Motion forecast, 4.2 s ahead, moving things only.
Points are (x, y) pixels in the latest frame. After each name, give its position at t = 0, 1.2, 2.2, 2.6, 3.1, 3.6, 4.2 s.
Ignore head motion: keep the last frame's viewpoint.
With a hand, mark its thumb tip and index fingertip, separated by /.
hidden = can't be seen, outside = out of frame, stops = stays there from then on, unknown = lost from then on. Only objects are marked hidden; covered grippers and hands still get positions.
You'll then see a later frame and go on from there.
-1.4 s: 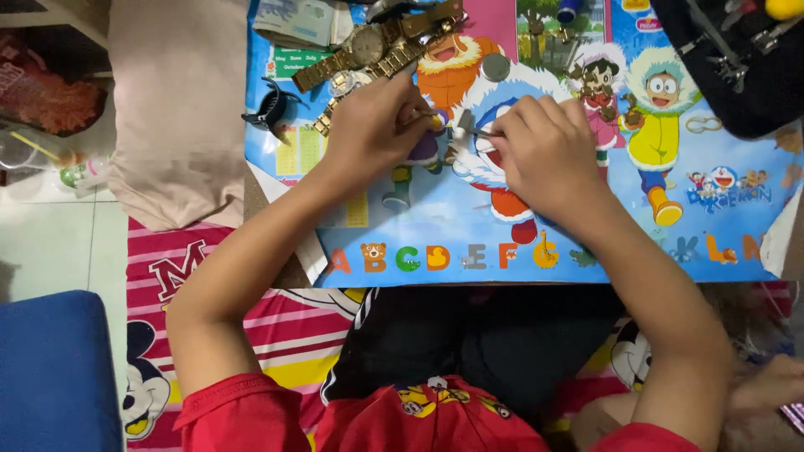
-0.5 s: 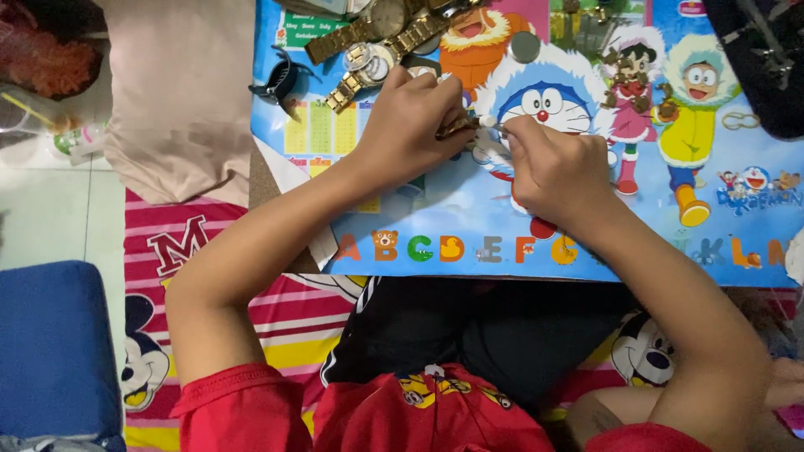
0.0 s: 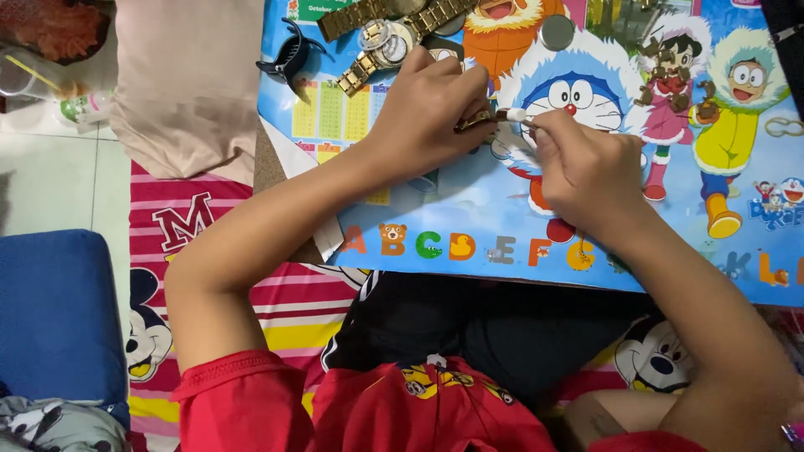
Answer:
small metal hammer with white tip: (528, 123) (526, 129) (560, 96) stops
gold link watch with white and gold dial: (388, 43) (388, 43) (388, 43) (388, 43) (406, 33) stops
left hand: (492, 122)/(470, 111) (489, 119)/(476, 111) (498, 122)/(486, 111) (504, 118)/(496, 104) (405, 22)/outside (401, 10)/(376, 16) (415, 51)/(400, 9)
right hand: (548, 130)/(541, 123) (550, 135)/(540, 131) (574, 106)/(575, 90) (567, 108)/(578, 90) (570, 105)/(581, 89) (569, 106)/(578, 92) (567, 105)/(575, 93)

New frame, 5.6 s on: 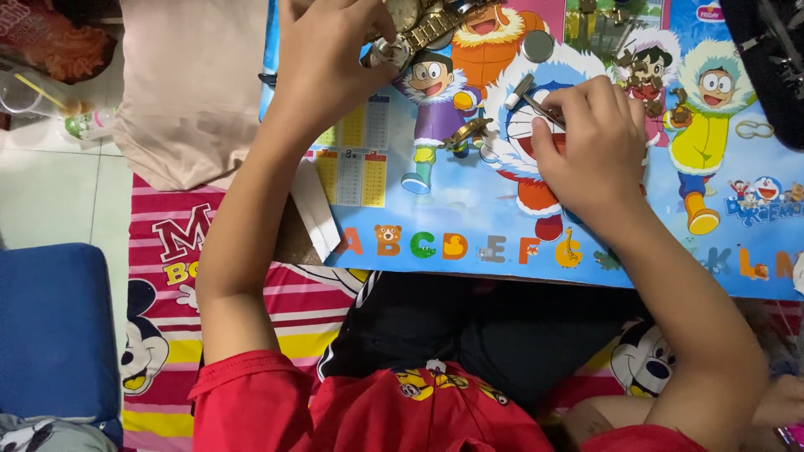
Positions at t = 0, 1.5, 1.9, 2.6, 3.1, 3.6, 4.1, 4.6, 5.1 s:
small metal hammer with white tip: (540, 109) (537, 108) (527, 110) (523, 123) (516, 126) (515, 127) (519, 121) (523, 133) (544, 144)
gold watch case without strap: (469, 132) (469, 132) (469, 132) (462, 130) (459, 132) (459, 134) (461, 135) (460, 150) (476, 146)
left hand: (388, 63)/(387, 39) (403, 84)/(390, 39) (466, 137)/(456, 72) (478, 127)/(461, 120) (471, 132)/(467, 118) (470, 132)/(467, 120) (470, 134)/(468, 120) (471, 149)/(484, 122) (477, 153)/(490, 135)
right hand: (542, 118)/(549, 106) (551, 114)/(553, 109) (550, 121)/(547, 108) (529, 129)/(533, 135) (525, 129)/(530, 134) (523, 132)/(524, 133) (532, 126)/(531, 122) (545, 124)/(539, 115) (566, 118)/(574, 100)

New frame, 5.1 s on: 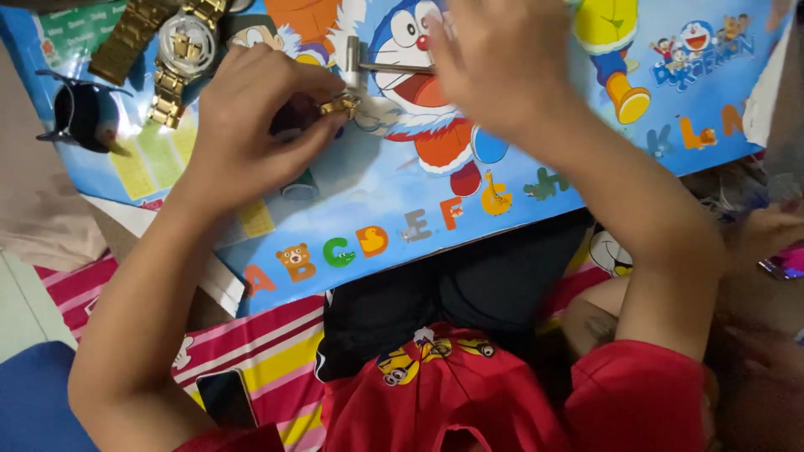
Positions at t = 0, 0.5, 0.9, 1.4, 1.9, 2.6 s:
gold watch case without strap: (335, 105) (347, 128) (351, 145) (344, 151) (335, 152) (345, 144)
left hand: (338, 116)/(336, 90) (346, 115)/(345, 101) (377, 143)/(341, 129) (330, 163)/(328, 150) (305, 173)/(307, 126) (328, 167)/(309, 124)

